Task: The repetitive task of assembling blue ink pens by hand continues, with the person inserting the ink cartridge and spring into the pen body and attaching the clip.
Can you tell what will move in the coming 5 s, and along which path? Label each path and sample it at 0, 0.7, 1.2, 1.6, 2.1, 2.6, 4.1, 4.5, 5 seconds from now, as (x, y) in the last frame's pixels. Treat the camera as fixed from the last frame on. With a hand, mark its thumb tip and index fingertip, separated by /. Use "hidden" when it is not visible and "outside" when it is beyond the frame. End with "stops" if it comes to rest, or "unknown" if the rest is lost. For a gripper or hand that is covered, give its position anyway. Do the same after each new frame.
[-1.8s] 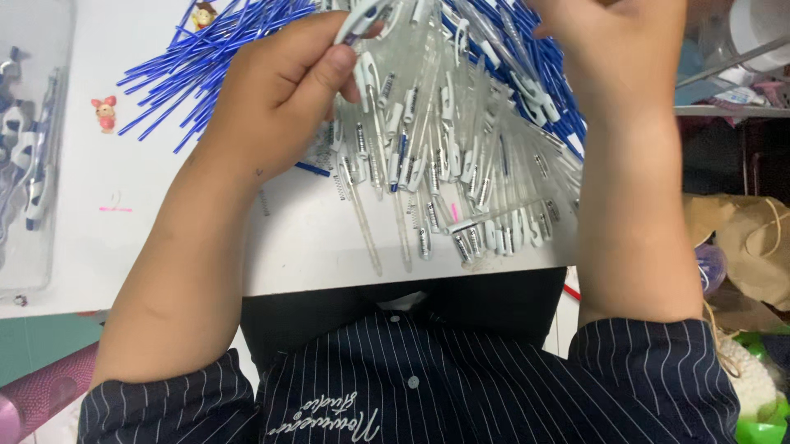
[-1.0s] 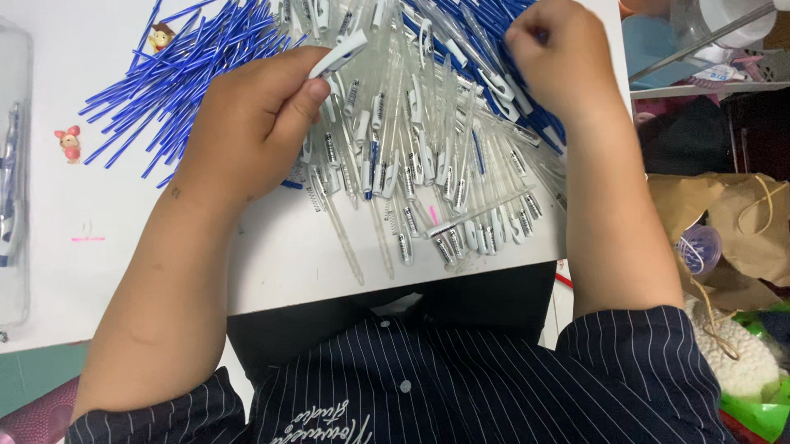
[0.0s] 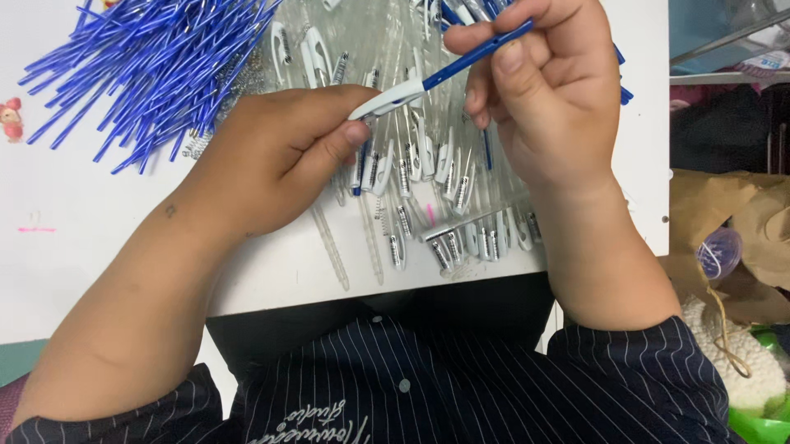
clear pen barrel with white clip: (380, 106) (359, 113) (374, 126) (378, 126) (374, 126) (371, 126) (344, 62) hidden hidden
dark blue pen plunger: (476, 54) (453, 68) (455, 91) (471, 83) (440, 92) (441, 90) (400, 6) hidden hidden
left hand: (358, 133)/(382, 128) (348, 138)/(357, 105) (363, 150)/(366, 160) (367, 151)/(366, 150) (369, 150)/(366, 155) (367, 146)/(362, 148) (320, 95)/(329, 126) outside outside
right hand: (506, 49)/(512, 31) (470, 68)/(462, 45) (468, 89)/(449, 68) (488, 71)/(472, 70) (443, 99)/(422, 75) (449, 88)/(448, 78) (560, 35)/outside (583, 16)/outside (511, 50)/(503, 47)

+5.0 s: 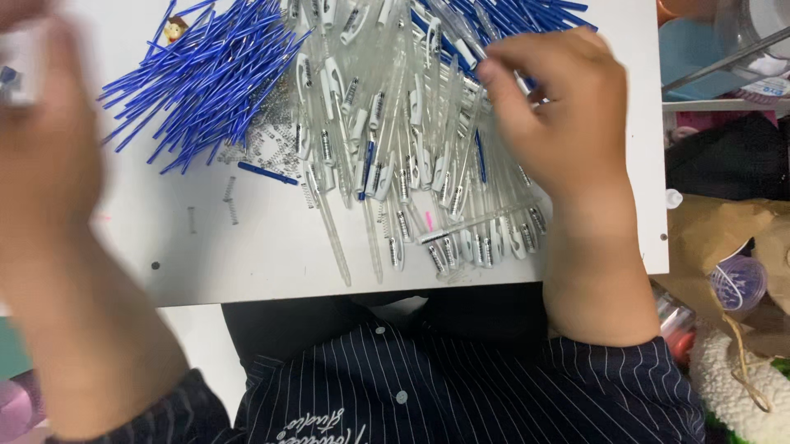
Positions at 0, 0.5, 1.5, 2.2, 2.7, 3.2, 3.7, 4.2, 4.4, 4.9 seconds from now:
clear pen barrel with white clip: hidden hidden (454, 57) (363, 85) (273, 39) outside (209, 2) (256, 40) (259, 39) outside
small metal spring: hidden hidden hidden hidden hidden hidden hidden outside (273, 15) hidden
left hand: (104, 21)/(103, 7) (298, 49)/(304, 26) (313, 66)/(312, 32) (328, 87)/(343, 63) outside/(115, 18) (164, 15)/outside (200, 29)/outside (243, 59)/(263, 26) (244, 61)/(266, 29) (156, 14)/outside
right hand: (490, 69)/(485, 67) (404, 137)/(426, 117) (469, 79)/(472, 83) (431, 112)/(423, 94) (329, 136)/(315, 117) (280, 154)/(279, 140) (275, 154)/(280, 145) outside (286, 7)/outside (249, 44)/(218, 13)

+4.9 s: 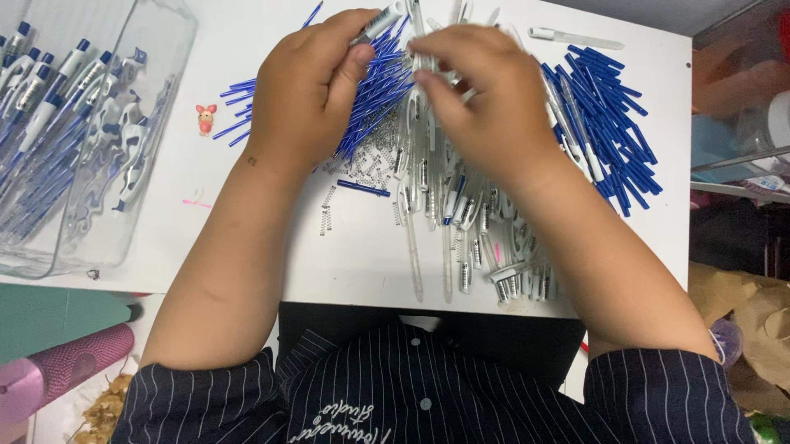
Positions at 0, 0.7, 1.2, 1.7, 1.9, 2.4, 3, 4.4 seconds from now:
clear pen barrel with white clip: (377, 26) (377, 26) (410, 49) (385, 25) (392, 35) (418, 85) (415, 84) (500, 136)
thin blue ink refill: hidden hidden (491, 13) (398, 8) hidden hidden hidden (477, 145)
left hand: (365, 45)/(379, 16) (363, 46)/(374, 11) (393, 67)/(407, 59) (374, 47)/(385, 28) (381, 60)/(386, 34) (412, 103)/(416, 79) (408, 99)/(419, 71) (501, 154)/(506, 128)
right hand: (419, 81)/(407, 52) (380, 129)/(366, 120) outside (477, 51)/(485, 22) (584, 89)/(589, 62) (633, 170)/(635, 160) (615, 137)/(615, 137) (575, 115)/(592, 94)

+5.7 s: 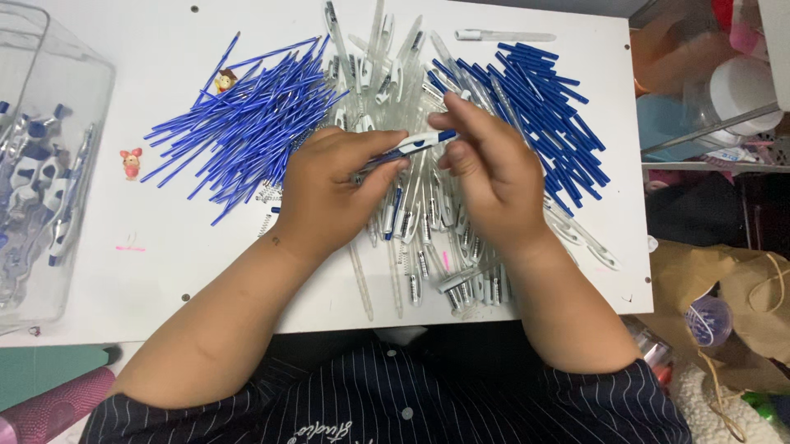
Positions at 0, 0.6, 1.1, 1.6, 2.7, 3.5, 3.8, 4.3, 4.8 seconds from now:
clear pen barrel with white clip: hidden hidden hidden hidden hidden hidden hidden (478, 166) (280, 170)
left hand: (404, 165)/(405, 137) (401, 167)/(397, 146) (395, 160)/(394, 144) (384, 153)/(385, 136) unknown
right hand: (452, 145)/(451, 99) (448, 145)/(435, 136) (445, 147)/(437, 138) (423, 174)/(427, 122) (544, 108)/(536, 97) (516, 178)/(481, 164) (505, 168)/(493, 165) (518, 137)/(519, 132) (403, 205)/(400, 123)

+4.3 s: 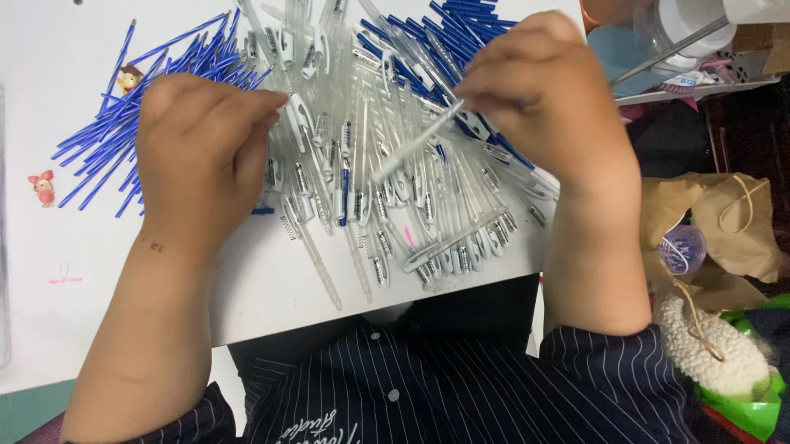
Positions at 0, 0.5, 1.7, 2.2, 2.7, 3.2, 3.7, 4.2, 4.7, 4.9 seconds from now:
clear pen barrel with white clip: (420, 139) (174, 186) (171, 73) (212, 84) (254, 127) (299, 165) (313, 157) (318, 156) (296, 143) (299, 140)
small metal spring: hidden hidden hidden (262, 178) (333, 140) (342, 137) (352, 134) hidden hidden hidden
left hand: (266, 109)/(281, 100) (209, 130)/(250, 117) (170, 99)/(162, 87) (210, 102)/(210, 85) (284, 133)/(256, 164) (296, 165)/(320, 149) (307, 169)/(311, 137) (300, 169)/(309, 143) (304, 156)/(296, 111) (302, 156)/(277, 118)
right hand: (456, 101)/(456, 96) (342, 196)/(319, 106) (246, 200)/(221, 192) (270, 171)/(269, 174) (339, 137)/(336, 135) (334, 170)/(322, 139) (368, 145)/(358, 135) (371, 141)/(358, 142) (492, 51)/(487, 42) (486, 56)/(486, 41)

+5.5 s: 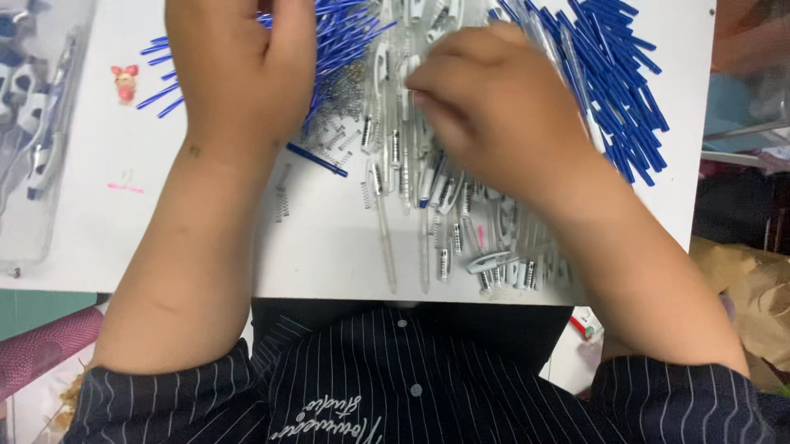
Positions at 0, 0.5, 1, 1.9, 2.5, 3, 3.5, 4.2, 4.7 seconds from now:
clear pen barrel with white clip: hidden hidden outside (456, 118) (462, 121) (452, 107) (415, 86) (429, 95) (450, 100)
thin blue ink refill: hidden hidden outside (621, 74) (593, 81) (546, 79) (404, 99) (421, 101) (437, 106)
left hand: outside/(257, 28) outside/(267, 20) (371, 11)/outside (458, 135)/(450, 142) (454, 141)/(452, 138) (441, 125)/(450, 117) (418, 103)/(417, 113) (417, 107)/(412, 111) (440, 119)/(452, 104)
right hand: (421, 92)/(411, 83) (354, 69)/(320, 62) (572, 24)/(585, 23) (561, 106)/(550, 96) (525, 98)/(524, 92) (525, 108)/(520, 105) (646, 82)/(679, 110) (625, 175)/(623, 171) (615, 127)/(620, 141)

